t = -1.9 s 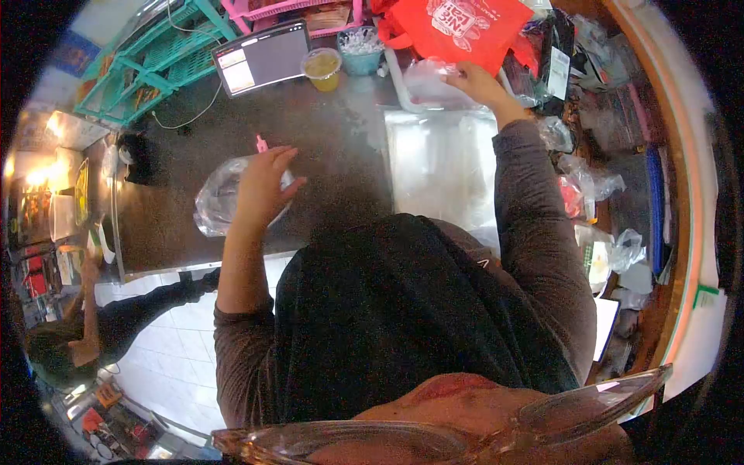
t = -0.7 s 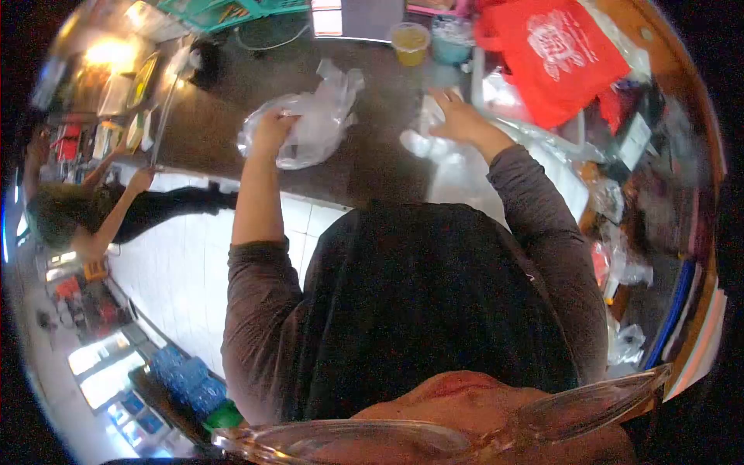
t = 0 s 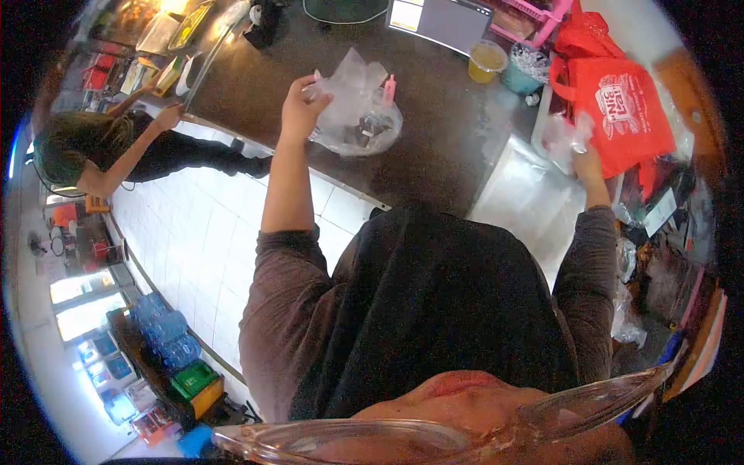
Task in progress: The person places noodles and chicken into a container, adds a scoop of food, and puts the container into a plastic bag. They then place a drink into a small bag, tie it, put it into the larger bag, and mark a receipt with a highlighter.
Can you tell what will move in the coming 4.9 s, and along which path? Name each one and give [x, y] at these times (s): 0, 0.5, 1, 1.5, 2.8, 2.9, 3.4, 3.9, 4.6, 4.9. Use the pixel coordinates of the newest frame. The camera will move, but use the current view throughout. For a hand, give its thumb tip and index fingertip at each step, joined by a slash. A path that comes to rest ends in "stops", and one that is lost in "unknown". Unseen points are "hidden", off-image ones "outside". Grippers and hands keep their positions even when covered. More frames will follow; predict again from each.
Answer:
crumpled clear plastic: [566, 137] [567, 142] [579, 149] stops
red tote bag with white logo: [616, 110] [616, 110] [627, 108] [644, 100] [598, 55] stops
white and yellow food box: [170, 74] [170, 74] [170, 74] [170, 74] [170, 74] [170, 74] [170, 74] [170, 74] [210, 76] [215, 73]
left hand: [331, 96]/[317, 82] [318, 106]/[304, 94] [324, 104]/[308, 96] [310, 113]/[300, 98] [302, 134]/[291, 122] [301, 137]/[290, 126] [287, 143]/[278, 131] [243, 136]/[236, 125] [221, 87]/[208, 78] [230, 99]/[233, 64]
right hand: [569, 151]/[575, 145] [582, 153]/[578, 150] [646, 132]/[650, 134] [703, 144]/[702, 148] [578, 109]/[579, 107] [583, 102]/[584, 97] [631, 98]/[634, 102] [315, 78]/[321, 66] [305, 118]/[311, 107] [322, 134]/[329, 125]

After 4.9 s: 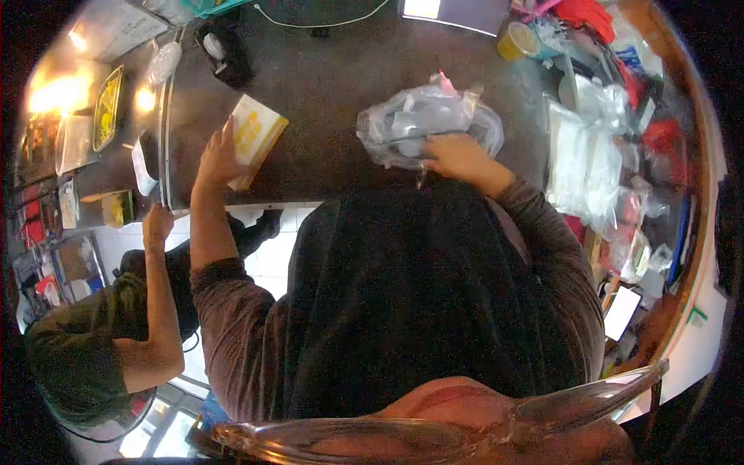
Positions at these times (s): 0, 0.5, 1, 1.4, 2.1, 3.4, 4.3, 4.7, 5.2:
large clear plastic bag: [428, 126] [483, 144] [431, 128] [425, 126] [409, 122] [358, 144] [360, 101] [300, 112] [270, 133]
white and yellow food box: [252, 137] [441, 118] [422, 123] [422, 125] [409, 121] [357, 160] [353, 132] [302, 164] [302, 164]
left hand: [252, 166]/[230, 118] [406, 152]/[441, 95] [365, 131]/[360, 131] [369, 130]/[366, 132] [373, 119]/[373, 110] [308, 157]/[321, 158] [156, 207]/[158, 121] [172, 167]/[168, 129] [139, 202]/[137, 212]
right hand: [430, 164]/[429, 151] [512, 138]/[513, 124] [426, 148]/[417, 120] [427, 157]/[418, 126] [422, 156]/[417, 117] [398, 148]/[404, 136] [510, 35]/[505, 37] outside unknown

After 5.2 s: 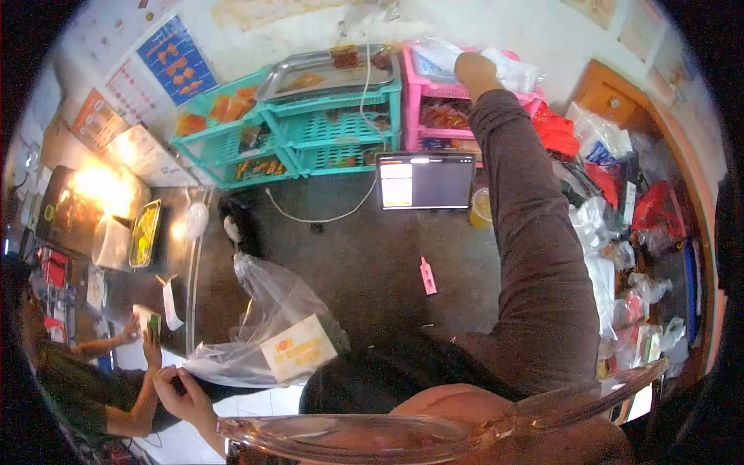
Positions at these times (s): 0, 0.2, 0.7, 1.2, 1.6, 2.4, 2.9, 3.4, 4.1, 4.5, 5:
bluish pack of small plastic bags: [442, 56] [455, 33] [447, 238] [549, 314] [545, 291] [544, 276] [508, 209] [464, 67] stops
small clear plastic bag: hidden hidden hidden hidden [610, 285] [635, 233] [682, 199] [654, 250] [686, 366] [640, 401] [437, 400]
left hand: [178, 368]/[177, 373] [220, 392]/[206, 391] [453, 253]/[451, 234] [565, 318]/[561, 304] [572, 310]/[566, 295] [573, 275]/[571, 267] [554, 204]/[546, 197] [636, 192]/[632, 186] [586, 428]/[590, 425] [563, 368]/[568, 359] [416, 407]/[406, 415]
right hand: [455, 56]/[459, 55] [479, 42]/[480, 45] [476, 315]/[475, 307] [589, 308]/[587, 299] [615, 273]/[614, 267] [649, 209]/[644, 207] [690, 196]/[695, 187] [676, 246]/[671, 245] unknown

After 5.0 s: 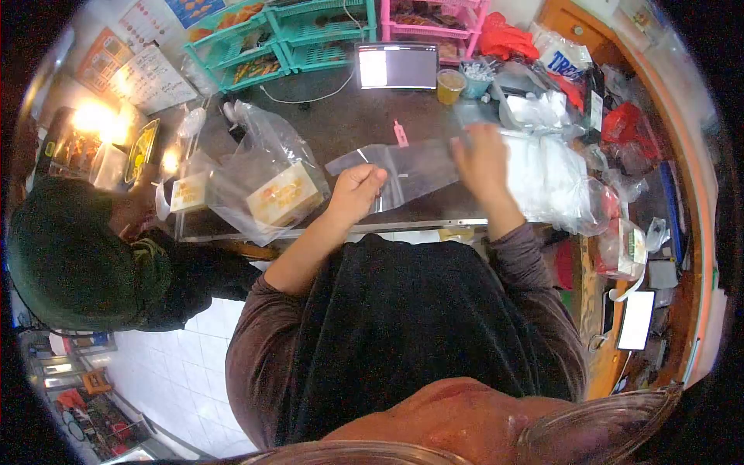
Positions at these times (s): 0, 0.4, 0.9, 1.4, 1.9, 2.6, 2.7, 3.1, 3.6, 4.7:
small clear plastic bag: [407, 172] [344, 208] [340, 192] [395, 169] [387, 173] [416, 192] [423, 188] [412, 173] [425, 179] [413, 184]
left hand: [387, 175]/[378, 191] [360, 215]/[361, 216] [323, 186]/[325, 188] [381, 178]/[386, 177] [386, 189]/[385, 189] [395, 196]/[387, 196] [408, 191]/[399, 192] [388, 174]/[382, 190] [423, 180]/[413, 170] [405, 182]/[404, 187]
right hand: [453, 142]/[463, 134] [346, 206]/[354, 215] [357, 193]/[364, 191] [405, 149]/[405, 154] [404, 175]/[411, 175] [422, 180]/[429, 176] [425, 182]/[430, 176] [440, 182]/[448, 176] [436, 176]/[440, 172] [429, 172]/[432, 173]

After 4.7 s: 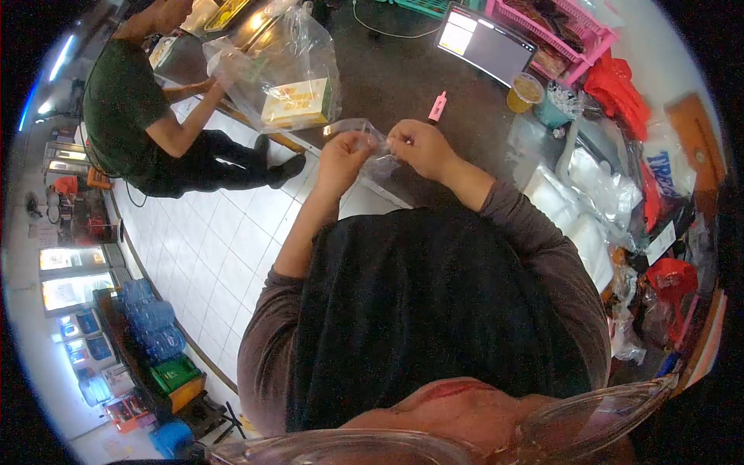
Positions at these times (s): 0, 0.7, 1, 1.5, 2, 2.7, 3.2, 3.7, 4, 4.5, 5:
small clear plastic bag: [372, 149] [373, 160] [380, 148] [376, 155] [378, 124] [387, 137] [397, 131] [407, 141] [400, 134] [405, 160] [412, 166]
plastic cup of yellow drink: [524, 94] [524, 94] [524, 94] [524, 94] [524, 94] [524, 94] [524, 93] [524, 92] [490, 90] [414, 141] [409, 155]
left hand: [369, 143]/[365, 148] [375, 138]/[375, 150] [365, 137]/[360, 143] [368, 133]/[372, 139] [348, 124]/[336, 133] [367, 128]/[362, 115] [369, 127]/[364, 120] [384, 132]/[379, 138] [376, 121]/[376, 126] [389, 129]/[393, 132] [397, 150]/[389, 146]
right hand: [391, 146]/[399, 150] [389, 151]/[400, 151] [399, 138]/[409, 145] [387, 156]/[386, 148] [402, 129]/[410, 132] [410, 138]/[408, 131] [514, 97]/[533, 81] [512, 88]/[524, 76] [501, 86]/[507, 72] [414, 154]/[410, 133] [435, 145]/[439, 148]

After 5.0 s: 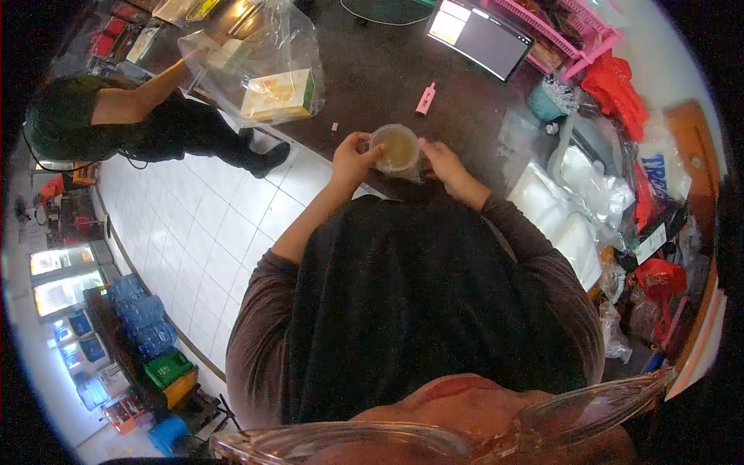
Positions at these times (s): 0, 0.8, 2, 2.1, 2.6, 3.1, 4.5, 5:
small clear plastic bag: [398, 163] [399, 153] [419, 144] [416, 159] [417, 164] [404, 148] [410, 143] [403, 145]
plastic cup of yellow drink: [395, 150] [401, 159] [418, 174] [417, 184] [411, 190] [402, 164] [412, 149] [405, 149]
left hand: [383, 147]/[374, 142] [383, 146]/[383, 146] [345, 111]/[351, 113] [392, 137]/[385, 120] [418, 144]/[421, 137] [396, 105]/[404, 103] [411, 120]/[412, 107] [404, 124]/[407, 125]
right hand: [423, 142]/[427, 144] [406, 139]/[411, 132] [413, 98]/[414, 97] [413, 106]/[416, 105] [433, 145]/[437, 116] [415, 103]/[414, 100] [417, 121]/[420, 119] [414, 141]/[417, 131]

